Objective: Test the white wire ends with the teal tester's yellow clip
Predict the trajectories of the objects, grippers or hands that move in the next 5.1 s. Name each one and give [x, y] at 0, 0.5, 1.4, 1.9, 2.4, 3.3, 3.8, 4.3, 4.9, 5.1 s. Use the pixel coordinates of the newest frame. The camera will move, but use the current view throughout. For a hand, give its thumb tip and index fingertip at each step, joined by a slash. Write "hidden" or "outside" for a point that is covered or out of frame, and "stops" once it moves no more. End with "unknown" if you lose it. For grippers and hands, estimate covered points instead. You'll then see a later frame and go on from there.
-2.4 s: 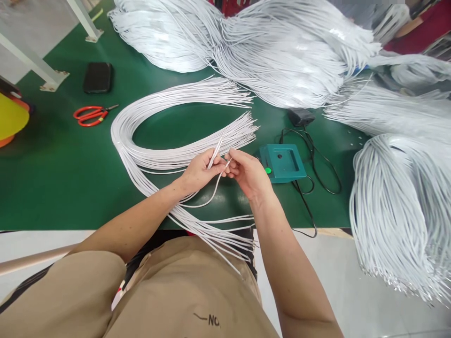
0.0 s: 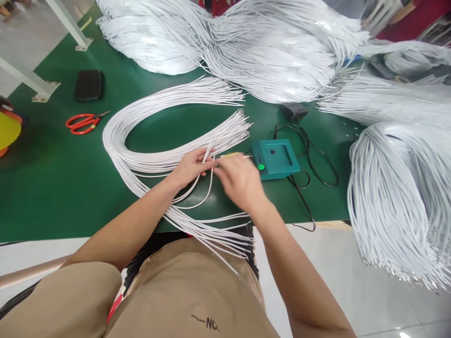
single white wire: [206, 197] [216, 210] [216, 210] [216, 210] [216, 210] [216, 210] [216, 210] [216, 210] hidden hidden
single white wire: hidden [197, 190] [202, 192] [199, 191] [197, 191] [201, 191] [202, 190] [202, 191] [209, 200] [216, 207]
single white wire: hidden hidden [209, 160] [207, 159] [206, 160] [199, 184] [199, 185] [199, 186] [198, 184] [198, 188]
left hand: [219, 163]/[217, 153] [218, 160]/[219, 159] [225, 171]/[213, 167] [222, 169]/[212, 167] [220, 168]/[209, 165] [223, 165]/[224, 151] [223, 166]/[221, 152] [223, 167]/[221, 155] [217, 159]/[218, 162] [218, 162]/[221, 160]
right hand: [219, 169]/[217, 166] [210, 178]/[213, 190] [225, 159]/[226, 164] [226, 152]/[222, 158] [223, 160]/[222, 161] [238, 154]/[235, 155] [241, 154]/[235, 158] [252, 147]/[256, 134] [196, 203]/[197, 206] [209, 175]/[213, 185]

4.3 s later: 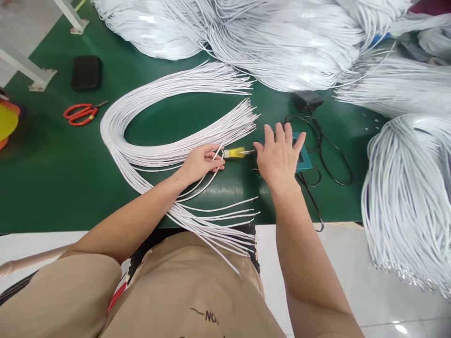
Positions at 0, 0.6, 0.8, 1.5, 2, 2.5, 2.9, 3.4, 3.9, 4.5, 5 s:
single white wire: [203, 189] [210, 198] [217, 207] [217, 207] [217, 207] [217, 207] [217, 207] [217, 207] [217, 207] hidden hidden
single white wire: [201, 182] [198, 180] [199, 184] [206, 190] [207, 189] [208, 188] [211, 192] [208, 186] [208, 187] [206, 187] [222, 200]
left hand: [226, 163]/[224, 149] [220, 154]/[222, 157] [221, 157]/[224, 154] [226, 165]/[212, 157] [223, 164]/[212, 158] [223, 166]/[233, 154] [226, 166]/[230, 153] [225, 160]/[225, 147] [225, 162]/[224, 149] [222, 161]/[223, 149] [218, 212]/[223, 186]
right hand: [259, 141]/[264, 126] [197, 200]/[198, 203] [211, 171]/[215, 182] [226, 153]/[231, 161] [223, 150]/[225, 153] [230, 152]/[229, 156] [232, 157]/[227, 161] [246, 152]/[242, 153] [252, 145]/[251, 139] [323, 151]/[308, 154] [303, 171]/[292, 179]

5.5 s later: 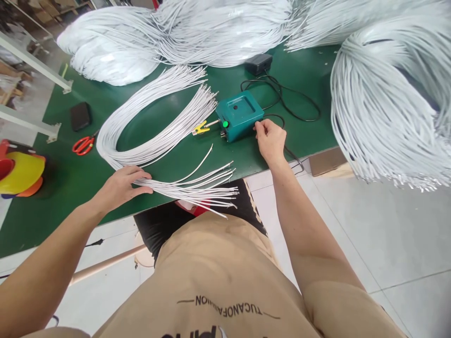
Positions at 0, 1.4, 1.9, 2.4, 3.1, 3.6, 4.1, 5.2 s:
small bunch of white wires: [169, 189] [85, 86] [125, 121] [99, 112] [115, 118] [118, 122] stops
bunch of white wires: [166, 141] [166, 141] [166, 141] [166, 141] [166, 141] [180, 130] [143, 101] [185, 134]
left hand: [152, 189]/[150, 179] [101, 93]/[101, 106] [133, 111]/[111, 112] [105, 124]/[87, 115] [131, 123]/[113, 106] [173, 134]/[171, 135] [151, 100]/[150, 106] [186, 111]/[186, 119]
right hand: [257, 121]/[254, 131] [259, 121]/[259, 129] [258, 122]/[258, 130] [257, 122]/[257, 130] [256, 123]/[258, 131] [256, 123]/[258, 131] [256, 124]/[259, 130] [233, 109]/[237, 104]

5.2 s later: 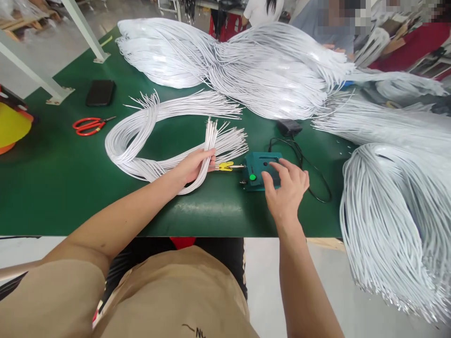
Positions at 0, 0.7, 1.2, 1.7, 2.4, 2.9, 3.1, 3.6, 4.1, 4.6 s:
bunch of white wires: [204, 166] [211, 159] [208, 155] [202, 155] [200, 157] [202, 157] [201, 158] [199, 158] [202, 158] [202, 153]
single white wire: hidden hidden [210, 181] [203, 185] [200, 187] [202, 188] [202, 189] [200, 189] [200, 189] [200, 184]
yellow tester clip: [225, 166] [225, 166] [225, 166] [225, 166] [225, 166] [225, 166] [225, 166] [225, 166] [224, 152] [218, 152]
left hand: [218, 150]/[214, 155] [219, 147]/[219, 147] [221, 150]/[215, 149] [217, 157]/[208, 156] [219, 161]/[207, 156] [213, 162]/[214, 146] [213, 162]/[215, 149] [213, 159]/[212, 150] [215, 160]/[214, 151] [214, 156]/[213, 147]
right hand: [264, 172]/[268, 166] [265, 152]/[264, 148] [219, 137]/[221, 144] [217, 147]/[217, 154] [213, 149]/[214, 155] [214, 152]/[215, 159] [216, 153]/[214, 160] [239, 167]/[236, 150] [230, 147]/[227, 150] [220, 149]/[220, 155]

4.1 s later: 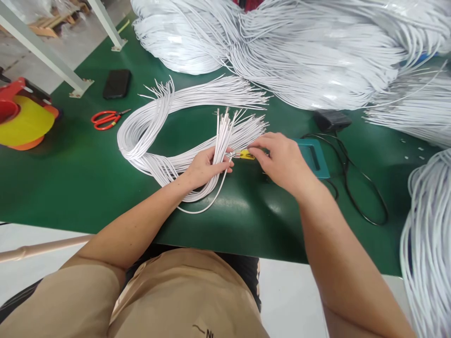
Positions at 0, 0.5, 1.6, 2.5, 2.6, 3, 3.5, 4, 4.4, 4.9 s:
single white wire: [214, 201] [214, 196] [222, 195] [220, 197] [218, 198] [221, 233] stops
right hand: [253, 149]/[249, 152] [240, 150]/[239, 158] [257, 153]/[253, 160] [227, 164]/[228, 167] [214, 179]/[218, 182] [218, 191]/[226, 202] [231, 148]/[234, 156] [236, 145]/[237, 155] [239, 149]/[243, 155] [235, 146]/[234, 151]

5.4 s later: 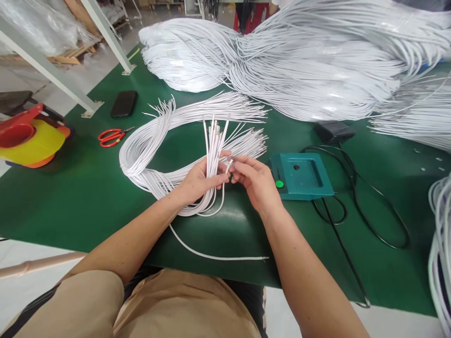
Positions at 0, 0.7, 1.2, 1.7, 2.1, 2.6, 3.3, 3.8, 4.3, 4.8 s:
left hand: [231, 176]/[231, 154] [230, 178]/[232, 158] [229, 179]/[229, 156] [228, 179]/[228, 155] [230, 180]/[229, 151] [229, 180]/[230, 161] [228, 174]/[227, 160] [235, 177]/[232, 163] [233, 177]/[233, 165] [230, 176]/[229, 158]
right hand: [233, 162]/[229, 160] [229, 163]/[228, 166] [231, 159]/[227, 162] [226, 165]/[225, 166] [228, 168]/[225, 163] [231, 168]/[233, 172] [238, 166]/[234, 165] [256, 170]/[250, 170] [260, 163]/[258, 155] [258, 156]/[251, 155]

